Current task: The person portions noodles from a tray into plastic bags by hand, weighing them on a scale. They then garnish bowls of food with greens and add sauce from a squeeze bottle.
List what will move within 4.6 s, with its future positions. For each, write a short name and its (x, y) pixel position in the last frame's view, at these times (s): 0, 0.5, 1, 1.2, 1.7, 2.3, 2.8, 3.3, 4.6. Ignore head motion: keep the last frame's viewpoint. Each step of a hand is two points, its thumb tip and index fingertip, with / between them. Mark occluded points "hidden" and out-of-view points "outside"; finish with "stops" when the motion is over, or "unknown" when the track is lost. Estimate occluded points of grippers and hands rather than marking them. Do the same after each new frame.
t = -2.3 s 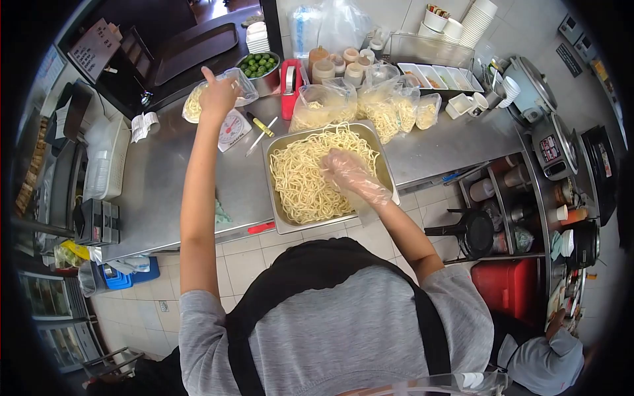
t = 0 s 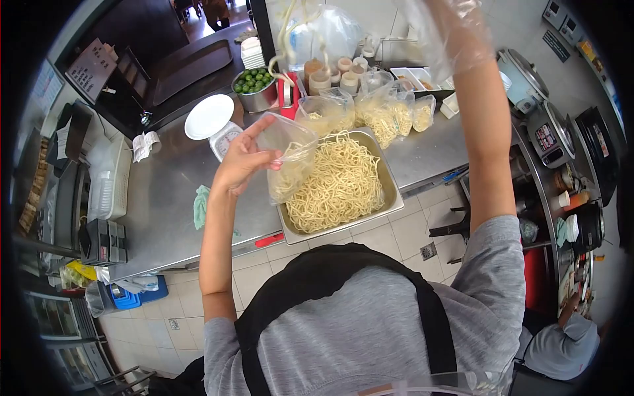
clear plastic bag of noodles: hidden (290, 142) (255, 127) (213, 106) (197, 92) (205, 106) stops
yellow and black marker: (265, 136) (265, 136) (265, 136) (265, 136) (265, 136) (265, 136) (258, 134) (284, 56) hidden

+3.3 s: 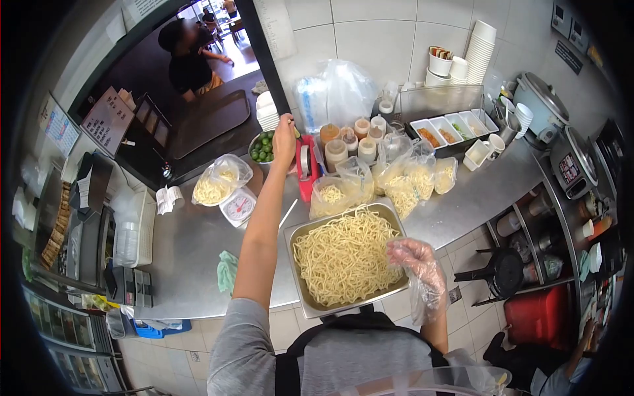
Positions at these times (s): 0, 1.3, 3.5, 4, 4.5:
clear plastic bag of noodles: (219, 181) (219, 181) hidden hidden (309, 223)

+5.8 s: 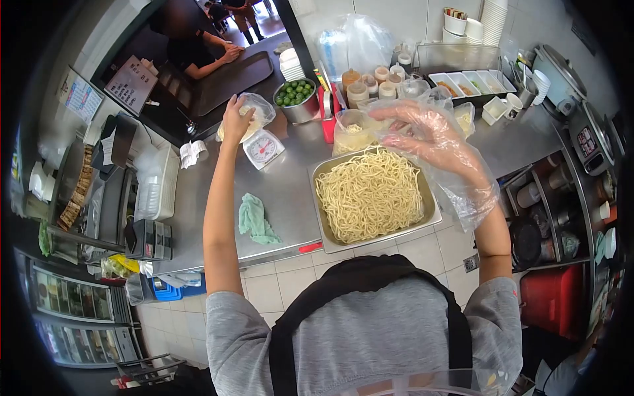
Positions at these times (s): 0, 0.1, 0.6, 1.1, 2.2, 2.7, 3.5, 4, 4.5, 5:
clear plastic bag of noodles: (249, 117) (251, 117) (242, 119) (422, 116) (460, 141) stops
clear plastic bag: hidden hidden hidden hidden hidden hidden (329, 5) (332, 115) (320, 161) (273, 184)
green cloth: (256, 219) (256, 219) (256, 219) (256, 219) (255, 207) (283, 201) stops
left hand: (252, 111)/(244, 95) (260, 115)/(251, 100) (241, 111)/(231, 96) (405, 86)/(408, 70) (264, 221)/(261, 214) (304, 134)/(296, 126) outside (296, 74)/(296, 77) (305, 174)/(297, 154) (258, 200)/(254, 184)
right hand: (388, 145)/(376, 115) (398, 150)/(388, 123) (526, 161)/(523, 141) (543, 215)/(537, 208) (369, 189)/(366, 174) (374, 200)/(374, 165) (394, 188)/(402, 159) (355, 138)/(368, 98) (337, 168)/(335, 137) (359, 177)/(351, 159)

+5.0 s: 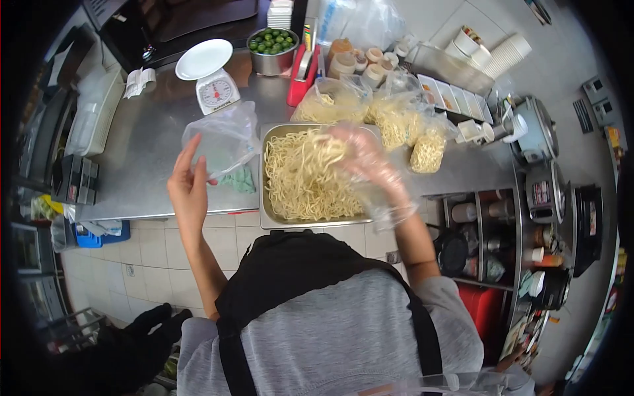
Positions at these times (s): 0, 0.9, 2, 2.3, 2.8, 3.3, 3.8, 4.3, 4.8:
clear plastic bag: (225, 142) (234, 150) (236, 152) (231, 153) (240, 150) (231, 151) (228, 154) (238, 153) (227, 151)
left hand: (202, 158)/(201, 136) (213, 162)/(212, 141) (203, 173)/(199, 139) (201, 173)/(196, 140) (212, 170)/(209, 134) (202, 171)/(197, 137) (202, 175)/(195, 142) (209, 172)/(205, 139) (199, 171)/(192, 138)
right hand: (330, 159)/(325, 135) (330, 186)/(327, 144) (454, 95)/(420, 10) (377, 123)/(334, 73) (318, 187)/(313, 162) (403, 66)/(387, 40) (380, 73)/(371, 50) (335, 178)/(323, 155) (454, 102)/(419, 58)

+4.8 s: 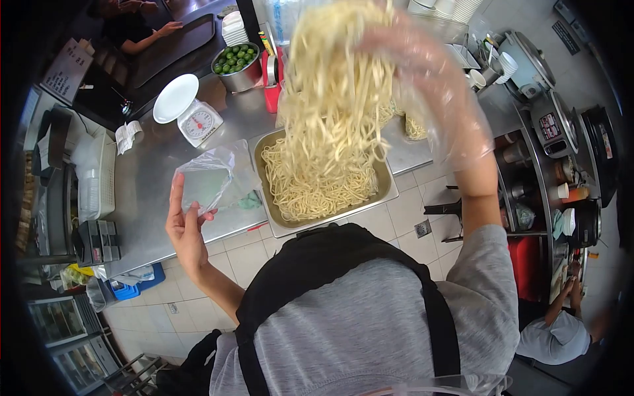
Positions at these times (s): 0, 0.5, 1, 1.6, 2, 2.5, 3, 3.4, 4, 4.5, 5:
clear plastic bag: (214, 178) (216, 179) (211, 184) (221, 183) (222, 183) (220, 186) (217, 188) (224, 188) (220, 192) (240, 213) (252, 201)
handful of yellow noodles: hidden hidden hidden hidden hidden hidden hidden hidden (351, 134) (332, 8) outside
left hand: (194, 204)/(179, 177) (194, 212)/(178, 182) (193, 213)/(178, 186) (201, 210)/(187, 182) (200, 211)/(186, 182) (198, 213)/(185, 184) (200, 212)/(185, 183) (205, 215)/(191, 182) (203, 217)/(188, 184) (203, 243)/(193, 194) (227, 225)/(223, 171)
right hand: (388, 58)/(341, 28) (346, 35)/outside (289, 114)/(265, 75) (311, 158)/(290, 143) (327, 167)/(310, 150) (389, 61)/(356, 16) (334, 57)/(299, 23) (336, 164)/(315, 137) (369, 126)/(354, 104) outside unknown

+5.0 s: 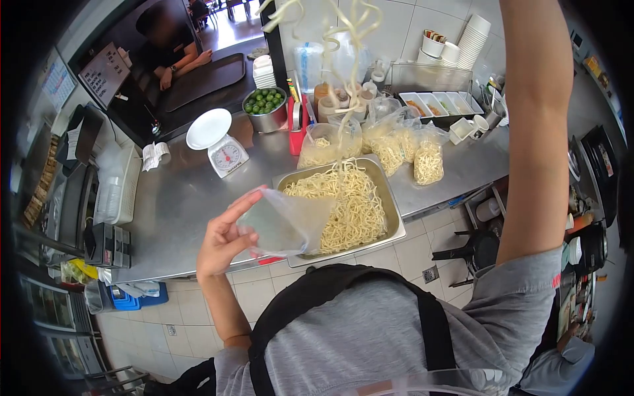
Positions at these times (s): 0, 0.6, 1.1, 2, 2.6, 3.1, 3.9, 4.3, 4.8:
clear plastic bag: (282, 222) (329, 176) (322, 170) (315, 176) (308, 186) (284, 178) (276, 160) (286, 180) hidden
handful of yellow noodles: (342, 25) (334, 31) (330, 163) (320, 186) (313, 185) (295, 189) (281, 177) (291, 195) hidden
left hand: (258, 239)/(260, 194) (313, 173)/(320, 144) (310, 170)/(320, 128) (302, 190)/(307, 147) (301, 197)/(301, 155) (279, 179)/(279, 138) (264, 139)/(259, 101) (281, 173)/(277, 139) unknown
right hand: (360, 2)/outside outside (338, 156)/(328, 144) (325, 176)/(317, 153) (312, 192)/(311, 158) (306, 197)/(308, 158) (323, 212)/(318, 198) (341, 95)/(331, 100) unknown

